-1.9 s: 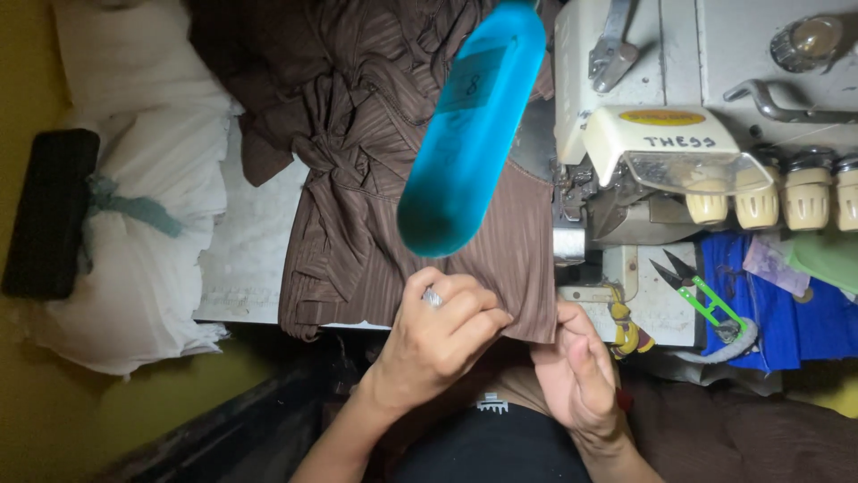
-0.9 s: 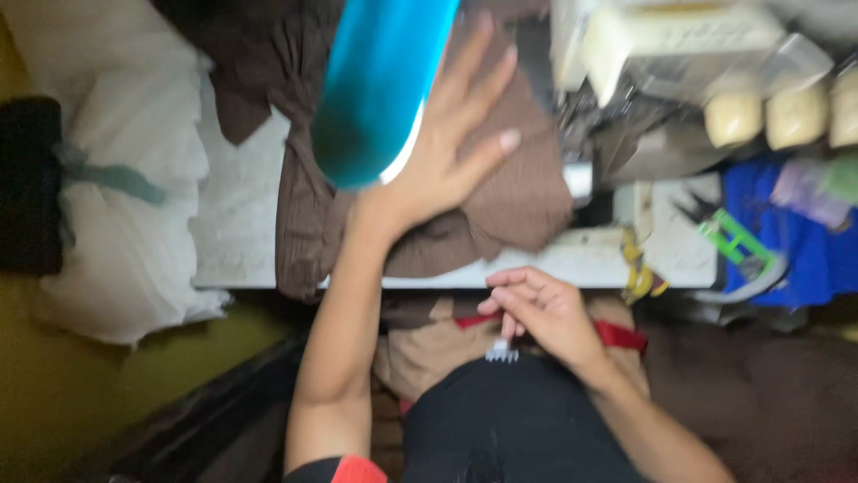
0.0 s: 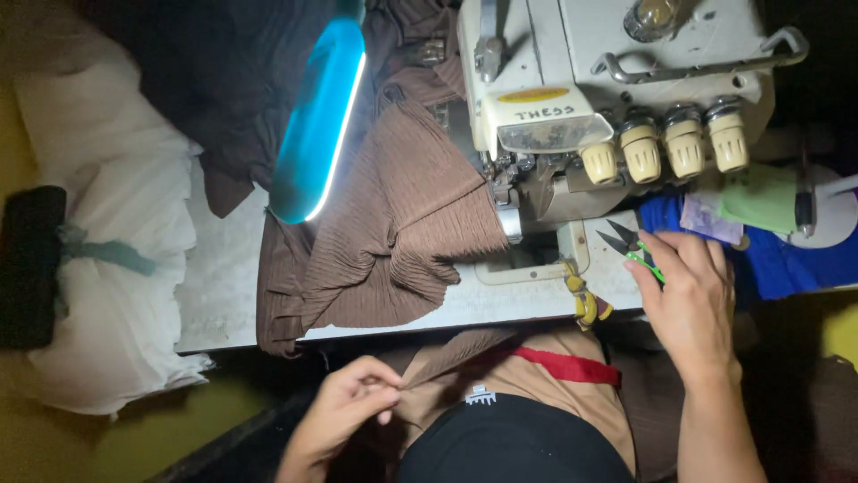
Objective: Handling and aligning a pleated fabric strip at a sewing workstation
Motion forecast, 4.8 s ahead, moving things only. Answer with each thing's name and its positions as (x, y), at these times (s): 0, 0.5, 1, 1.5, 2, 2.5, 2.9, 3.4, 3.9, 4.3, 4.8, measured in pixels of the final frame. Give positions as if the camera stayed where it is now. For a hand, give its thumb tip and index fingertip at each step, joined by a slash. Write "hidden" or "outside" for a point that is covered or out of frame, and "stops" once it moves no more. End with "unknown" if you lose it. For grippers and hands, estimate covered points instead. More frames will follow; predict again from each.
long brown fabric strip: (449, 356) (489, 305) (473, 316) (425, 368) (471, 374) (523, 326) (348, 349) (480, 293) (482, 304) (478, 306) (475, 293)
green thread snips: (638, 254) (585, 334) (614, 292) (640, 257) stops
left hand: (400, 397)/(399, 387) (484, 359)/(500, 286) (447, 348)/(468, 302) (344, 405)/(365, 368) (478, 346)/(517, 322) (428, 411)/(439, 400) (33, 378)/(44, 366) (454, 289)/(453, 266) (437, 306)/(459, 292) (436, 302)/(465, 285) (437, 295)/(446, 269)
right hand: (634, 263)/(647, 232) (556, 328)/(581, 304) (588, 277)/(605, 258) (441, 403)/(438, 397) (489, 401)/(473, 329) (605, 251)/(608, 235) (583, 274)/(586, 258) (490, 281)/(486, 288) (506, 284)/(496, 280) (503, 286)/(487, 283) (500, 262)/(501, 267)

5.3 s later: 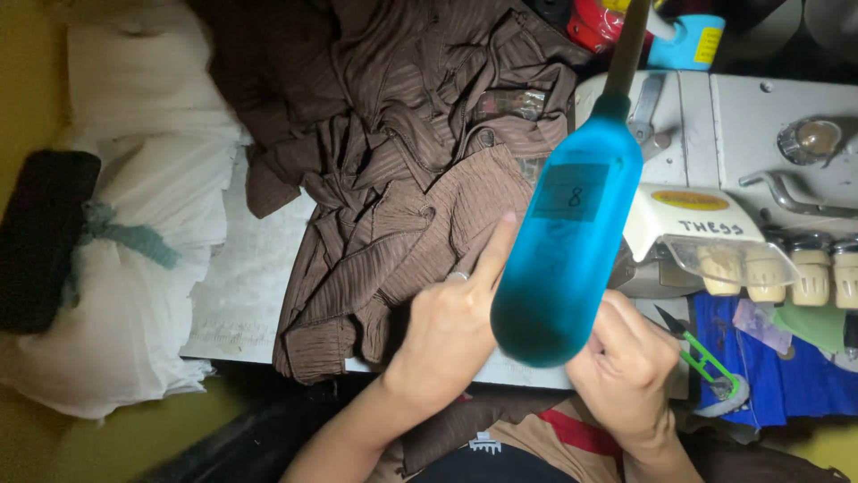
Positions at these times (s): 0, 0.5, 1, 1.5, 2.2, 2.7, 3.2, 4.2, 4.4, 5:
brown pleated garment: (429, 235) (433, 237) (438, 230) (488, 301) (392, 244) (392, 245) (500, 243) (475, 277) (474, 276) (474, 242)
long brown fabric strip: (469, 416) (457, 392) (476, 410) (491, 407) hidden hidden hidden hidden hidden hidden
left hand: (478, 294)/(507, 262) (503, 276)/(532, 262) (521, 286)/(517, 291) (550, 242)/(550, 237) (550, 290)/(561, 263) (552, 337)/(583, 285) (544, 307)/(584, 275) (573, 397)/(567, 394) (574, 380)/(555, 383) (611, 341)/(598, 316)
right hand: (592, 305)/(598, 342) (587, 289)/(591, 328) (601, 306)/(594, 330) (568, 299)/(563, 250) (577, 298)/(573, 255) (588, 324)/(590, 331) (535, 369)/(529, 346) (559, 406)/(560, 358) (556, 401)/(555, 361) (567, 381)/(559, 381)

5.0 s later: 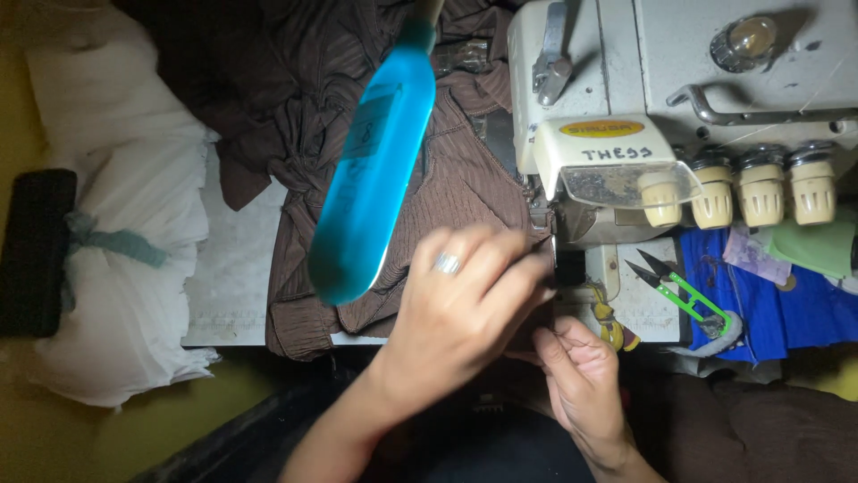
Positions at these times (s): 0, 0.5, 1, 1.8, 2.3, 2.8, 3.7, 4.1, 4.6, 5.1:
brown pleated garment: (442, 208) (461, 217) (433, 208) (454, 245) (460, 242) (462, 217) (468, 196) (353, 207) (349, 215) (448, 256)
left hand: (547, 287)/(534, 263) (489, 297)/(461, 293) (567, 261)/(515, 257) (530, 364)/(539, 348) (529, 388)/(532, 365) (514, 285)/(510, 275) (491, 305)/(519, 265) (487, 248)/(517, 209) (510, 232)/(499, 191) (529, 312)/(529, 239)
right hand: (539, 335)/(532, 336) (538, 334)/(543, 336) (534, 335)/(533, 341) (545, 345)/(535, 328) (536, 351)/(538, 352) (535, 336)/(539, 356) (539, 252)/(554, 286) (557, 262)/(570, 315) (463, 321)/(467, 305) (509, 382)/(492, 373)

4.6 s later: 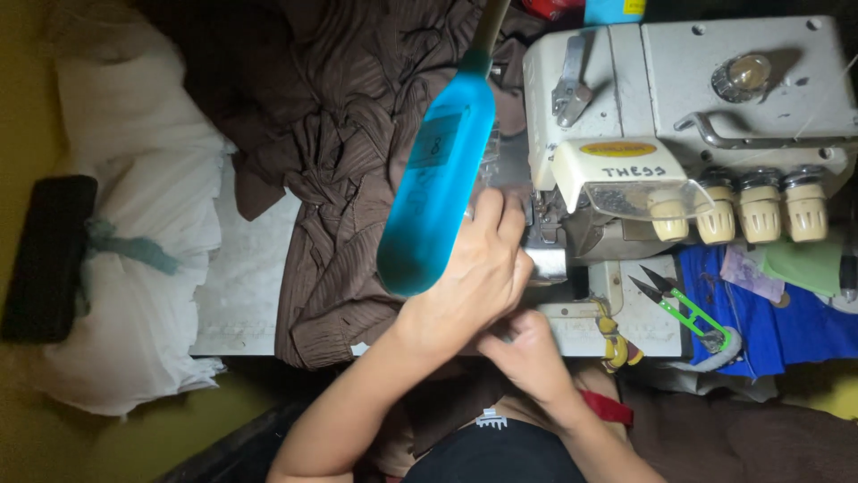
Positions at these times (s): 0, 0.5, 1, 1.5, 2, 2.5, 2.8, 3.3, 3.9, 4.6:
brown pleated garment: (362, 228) (462, 255) (469, 245) (486, 265) (470, 265) (478, 268) (490, 279) stops
long brown fabric strip: (449, 400) hidden hidden hidden (369, 360) (353, 347) (474, 413) (452, 432) (492, 408) (465, 432)
left hand: (525, 245)/(515, 207) (544, 321)/(544, 252) (547, 294)/(554, 234) (498, 388)/(487, 342) (296, 426)/(306, 383) (231, 466)/(238, 410) (511, 468)/(517, 408) (315, 392)/(296, 379) (332, 411)/(343, 409) (415, 434)/(395, 332)
right hand: (472, 333)/(476, 317) (520, 392)/(503, 384) (516, 376)/(511, 365) (517, 378)/(508, 354) (532, 415)/(538, 378) (515, 410)/(527, 401) (513, 437)/(513, 434) outside outside (584, 480)/outside

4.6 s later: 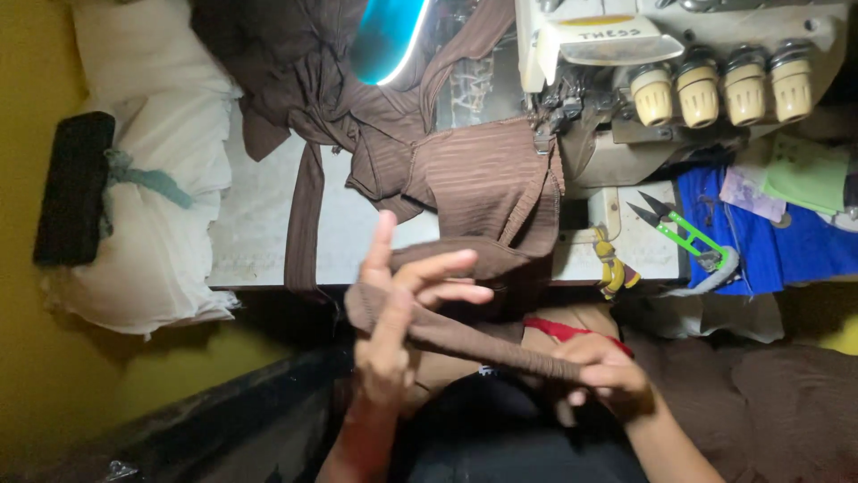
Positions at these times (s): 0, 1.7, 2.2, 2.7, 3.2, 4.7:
long brown fabric strip: (463, 338) hidden (320, 12) (449, 95) stops
left hand: (406, 291)/(390, 220) (419, 155)/(431, 148) outside (452, 285)/(438, 291) (417, 287)/(412, 255) (381, 297)/(397, 281)

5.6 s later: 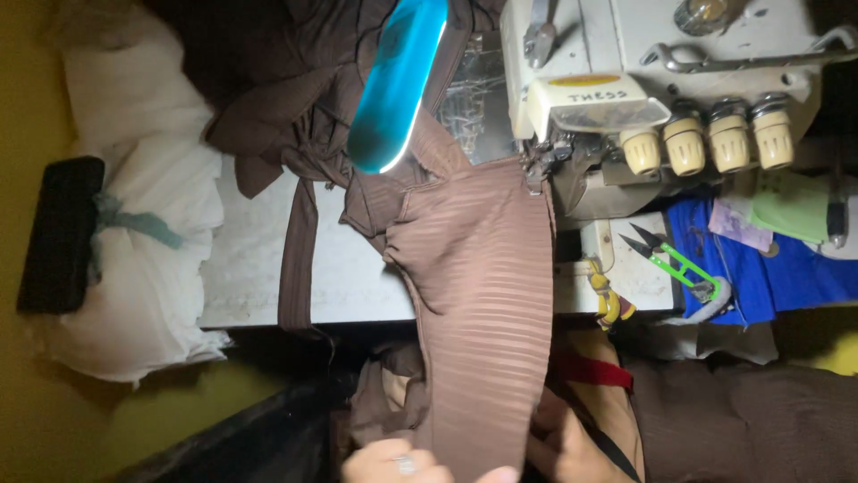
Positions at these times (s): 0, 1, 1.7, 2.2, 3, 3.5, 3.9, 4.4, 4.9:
brown pleated garment: (476, 282) (484, 273) (479, 238) (472, 193) (471, 218) (472, 234) (476, 233) (467, 206) (475, 160)
left hand: (430, 468)/outside (475, 413)/(469, 374) (437, 292)/(432, 269) (434, 203)/(402, 175) (529, 330)/(523, 311) (510, 344)/(521, 336) (524, 342)/(529, 335) (500, 301)/(525, 284) (488, 232)/(514, 215)
right hand: (501, 423)/(494, 384) (520, 400)/(497, 386) (510, 376)/(512, 358) (519, 284)/(522, 289) (553, 309)/(526, 296) (539, 349)/(534, 307) (564, 343)/(543, 304) (533, 338)/(536, 320) (527, 248)/(525, 221)

